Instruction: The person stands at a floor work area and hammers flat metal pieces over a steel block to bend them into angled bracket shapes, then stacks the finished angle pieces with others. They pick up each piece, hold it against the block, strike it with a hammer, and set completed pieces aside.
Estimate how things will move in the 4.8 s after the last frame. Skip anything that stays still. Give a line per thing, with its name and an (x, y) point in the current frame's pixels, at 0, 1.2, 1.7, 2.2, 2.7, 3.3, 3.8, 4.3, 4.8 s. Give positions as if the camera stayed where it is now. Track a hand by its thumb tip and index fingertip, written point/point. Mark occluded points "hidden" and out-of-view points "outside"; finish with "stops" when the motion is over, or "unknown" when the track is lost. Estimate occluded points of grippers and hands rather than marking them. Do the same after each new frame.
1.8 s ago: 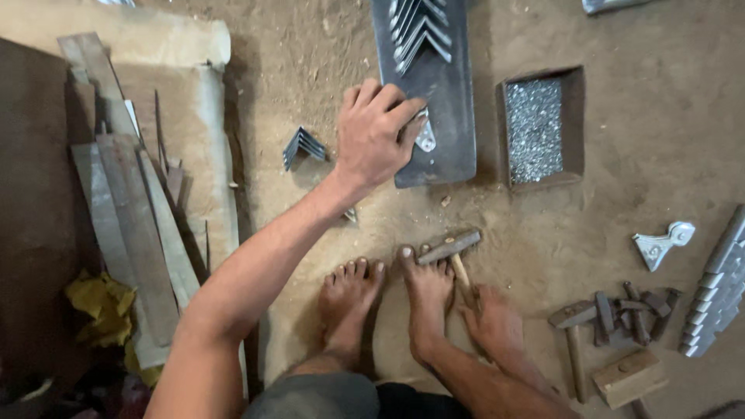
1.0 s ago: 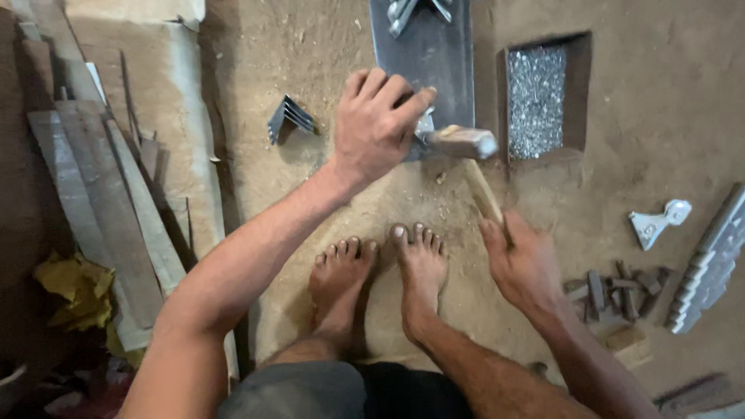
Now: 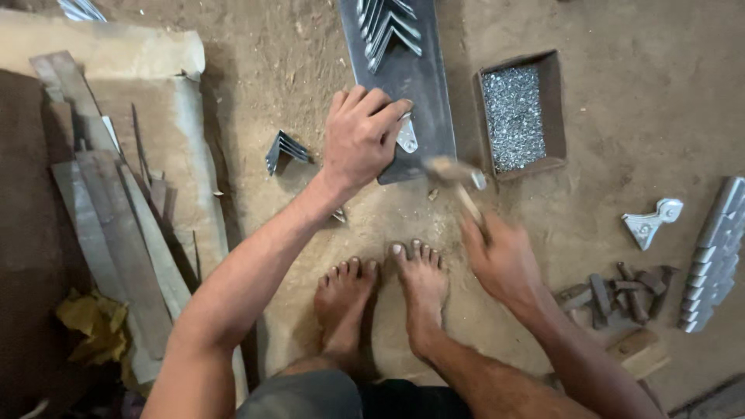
wooden-handled hammer: (463, 196) (473, 225) (479, 226) (482, 213) (444, 185) (522, 266) (436, 265) (444, 263) (444, 263)
shiny metal corner bracket: (405, 133) (401, 128) (405, 142) (403, 143) (404, 140) (403, 134) (366, 142) (325, 207) (329, 211)
left hand: (406, 123)/(412, 103) (392, 119)/(393, 103) (400, 133)/(409, 113) (396, 133)/(407, 113) (398, 133)/(409, 113) (399, 123)/(404, 106) (377, 153)/(380, 149) (329, 221)/(337, 191) (384, 106)/(365, 96)
right hand: (467, 231)/(476, 234) (463, 226)/(474, 216) (499, 276)/(512, 257) (486, 243)/(495, 247) (484, 245)/(493, 244) (483, 251)/(485, 246) (481, 268)/(486, 257) (504, 164)/(517, 133) (554, 130)/(550, 128)

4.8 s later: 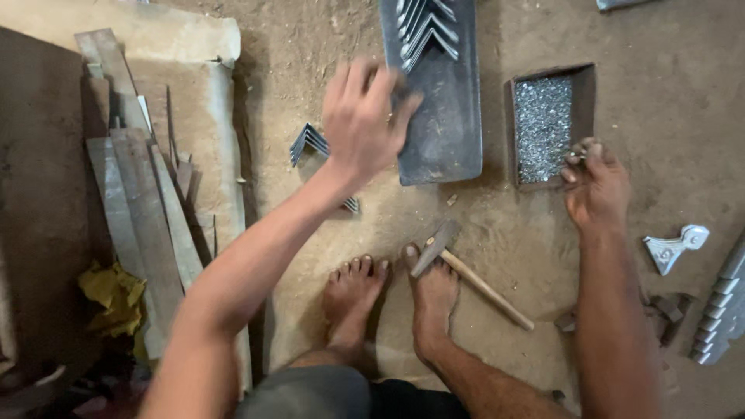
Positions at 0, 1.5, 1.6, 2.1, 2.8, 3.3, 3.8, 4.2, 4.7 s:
wooden-handled hammer: (459, 267) (456, 267) (460, 269) (510, 229) (524, 256) (468, 220) (469, 275) stops
shiny metal corner bracket: hidden (425, 144) (430, 153) (433, 162) (430, 148) (432, 147) (427, 144) (428, 144) (438, 148)
left hand: (414, 104)/(396, 93) (424, 133)/(423, 118) (427, 138)/(426, 124) (425, 149)/(434, 130) (426, 135)/(434, 118) (427, 135)/(438, 113) (411, 147)/(428, 130) (421, 137)/(424, 114) (430, 136)/(434, 118)
right hand: (583, 143)/(578, 141) (468, 292)/(479, 278) (472, 297)/(481, 285) (505, 267)/(517, 262) (512, 266)/(527, 262) (470, 259)/(489, 260) (507, 267)/(506, 265) (482, 215)/(479, 203) (483, 232)/(491, 222)

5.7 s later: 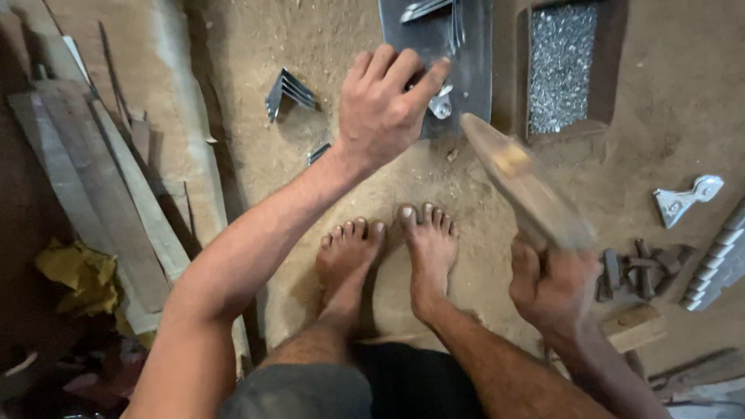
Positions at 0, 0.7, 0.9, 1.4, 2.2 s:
wooden-handled hammer: (526, 198) (627, 302) (492, 160) (473, 235) (473, 235)
shiny metal corner bracket: (440, 100) (435, 81) (435, 83) (327, 154) (341, 168)
left hand: (425, 91)/(445, 60) (423, 67)/(441, 44) (425, 64)/(441, 42) (344, 185)/(351, 167) (417, 18)/(407, 16)
right hand: (510, 227)/(520, 208) (539, 259)/(544, 233) (488, 203)/(498, 200) (505, 209)/(505, 202) (461, 109)/(467, 103)

